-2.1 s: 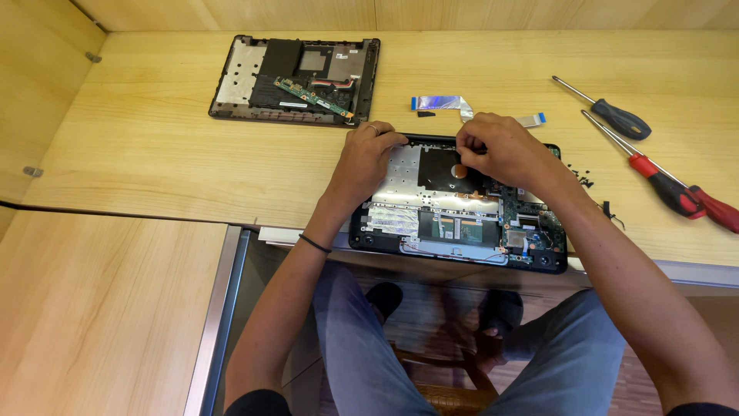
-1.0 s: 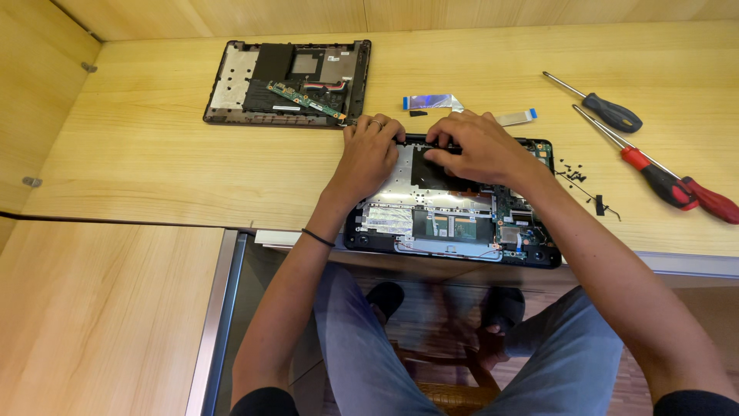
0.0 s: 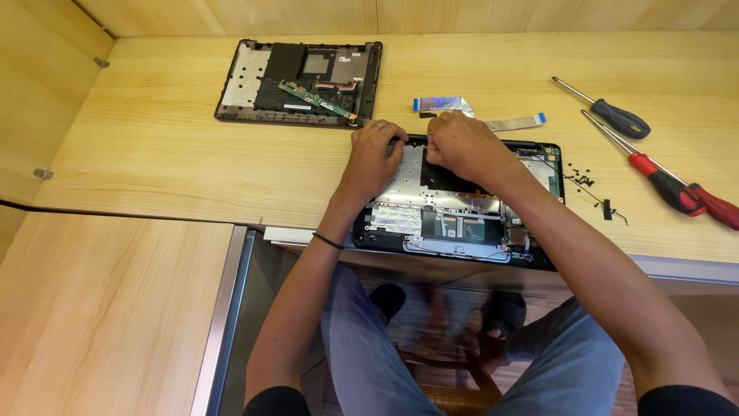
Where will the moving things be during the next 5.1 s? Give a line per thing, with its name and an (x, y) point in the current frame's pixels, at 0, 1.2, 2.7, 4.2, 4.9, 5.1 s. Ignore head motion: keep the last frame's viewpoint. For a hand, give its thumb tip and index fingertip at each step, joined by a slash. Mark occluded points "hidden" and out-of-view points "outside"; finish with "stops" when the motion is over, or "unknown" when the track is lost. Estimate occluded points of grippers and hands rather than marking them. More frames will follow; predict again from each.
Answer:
right hand: (427, 152)/(440, 143) (459, 149)/(458, 145) (434, 153)/(426, 145) (428, 141)/(425, 143) (432, 136)/(427, 140) (432, 136)/(426, 139)

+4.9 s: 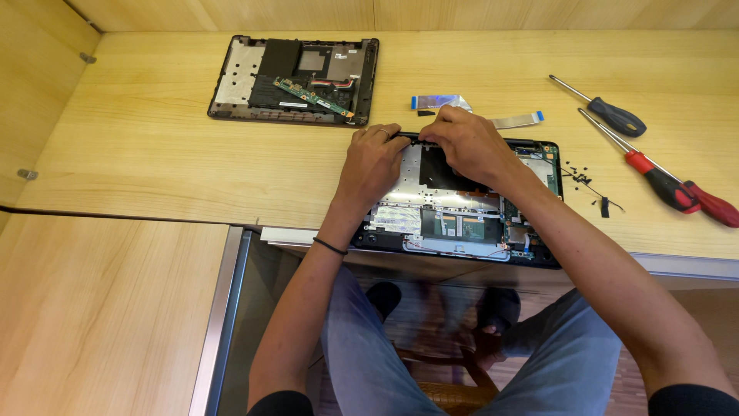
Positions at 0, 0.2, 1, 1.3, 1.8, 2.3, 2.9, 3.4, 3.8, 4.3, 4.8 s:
left hand: (398, 145)/(410, 143) (399, 148)/(409, 143) (399, 149)/(410, 142) (397, 150)/(407, 146) (406, 151)/(414, 146) (411, 142)/(415, 139) (412, 140)/(421, 129) (413, 136)/(419, 129) (414, 137)/(418, 129) (412, 138)/(421, 128) (412, 143)/(422, 129)
right hand: (431, 134)/(425, 138) (431, 134)/(425, 137) (429, 143)/(420, 144) (431, 140)/(423, 143) (438, 143)/(428, 149) (439, 144)/(431, 149) (442, 131)/(432, 133) (446, 131)/(435, 135) (448, 139)/(433, 144) (439, 144)/(428, 148) (445, 142)/(434, 146)

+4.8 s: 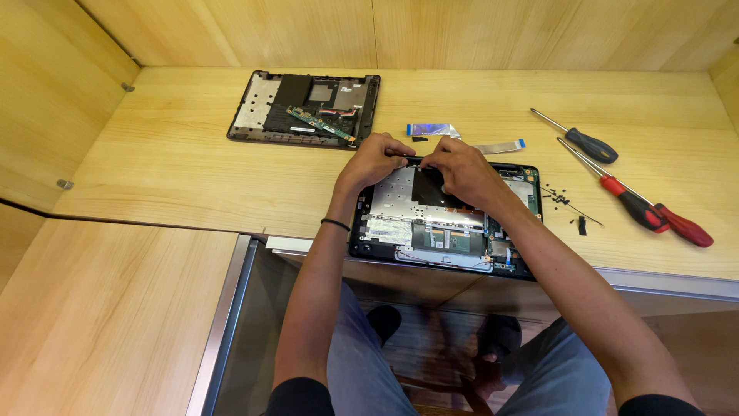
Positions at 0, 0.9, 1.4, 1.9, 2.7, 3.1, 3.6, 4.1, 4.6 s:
left hand: (406, 164)/(415, 152) (417, 163)/(418, 154) (419, 163)/(420, 156) (421, 162)/(418, 156) (420, 163)/(420, 157) (419, 162)/(424, 158) (423, 156)/(429, 157) (422, 159)/(427, 159) (423, 157)/(424, 148)
right hand: (433, 162)/(424, 166) (434, 160)/(426, 160) (436, 158)/(426, 159) (436, 161)/(430, 169) (436, 161)/(427, 168) (438, 163)/(429, 170) (439, 164)/(429, 169) (437, 166)/(429, 169) (454, 160)/(446, 162)

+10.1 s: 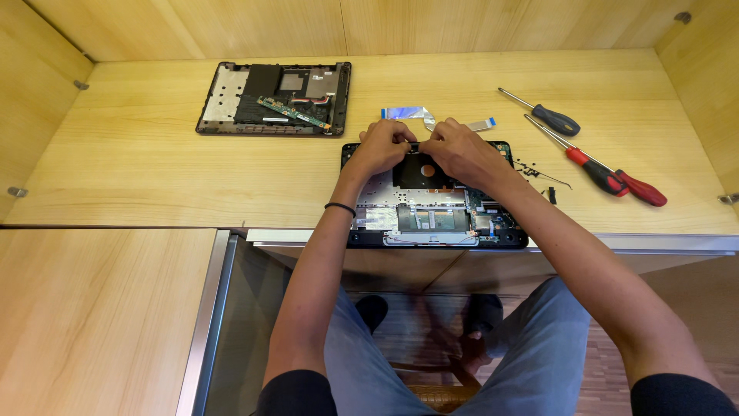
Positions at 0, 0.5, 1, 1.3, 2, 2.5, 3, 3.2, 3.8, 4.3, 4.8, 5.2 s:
thin black wire: (505, 159) (501, 155) (500, 154) (501, 155) (503, 154) (502, 152) (503, 152) (504, 152) (504, 150) (505, 153) (506, 152) (532, 157)
left hand: (407, 148)/(416, 142) (409, 147)/(417, 142) (412, 147)/(418, 141) (411, 147)/(416, 141) (415, 146)/(416, 142) (412, 143)/(416, 139) (419, 143)/(419, 139) (415, 145)/(417, 140) (413, 142)/(415, 135) (417, 141)/(416, 134) (420, 143)/(421, 136) (427, 148)/(421, 141)
right hand: (429, 148)/(425, 150) (429, 149)/(420, 151) (431, 145)/(421, 150) (431, 146)/(426, 153) (429, 143)/(420, 147) (427, 143)/(418, 145) (424, 142)/(420, 143) (426, 141)/(423, 146) (429, 141)/(424, 146) (432, 144)/(426, 150) (432, 146)/(437, 128) (436, 147)/(437, 135)

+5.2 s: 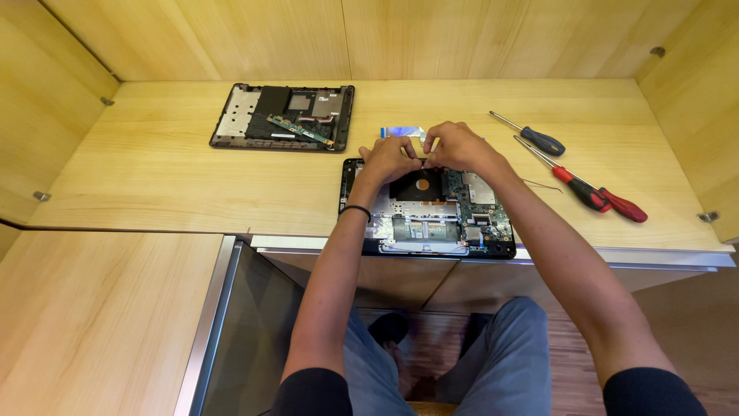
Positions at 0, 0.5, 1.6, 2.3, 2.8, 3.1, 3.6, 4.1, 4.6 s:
thin black wire: (520, 178) (503, 174) (501, 171) (502, 173) (504, 172) (500, 172) (502, 175) (532, 183) (537, 179)
left hand: (422, 167)/(416, 160) (421, 163)/(417, 162) (429, 165)/(418, 160) (429, 166)/(418, 161) (429, 166)/(417, 160) (431, 165)/(428, 159) (429, 165)/(434, 157) (440, 166)/(439, 161) (442, 165)/(451, 156)
right hand: (430, 166)/(430, 156) (439, 165)/(432, 167) (443, 161)/(436, 164) (443, 159)/(433, 164) (445, 159)/(438, 168) (445, 158)/(435, 168) (451, 161)/(438, 168) (476, 165)/(458, 168) (474, 164)/(463, 165)

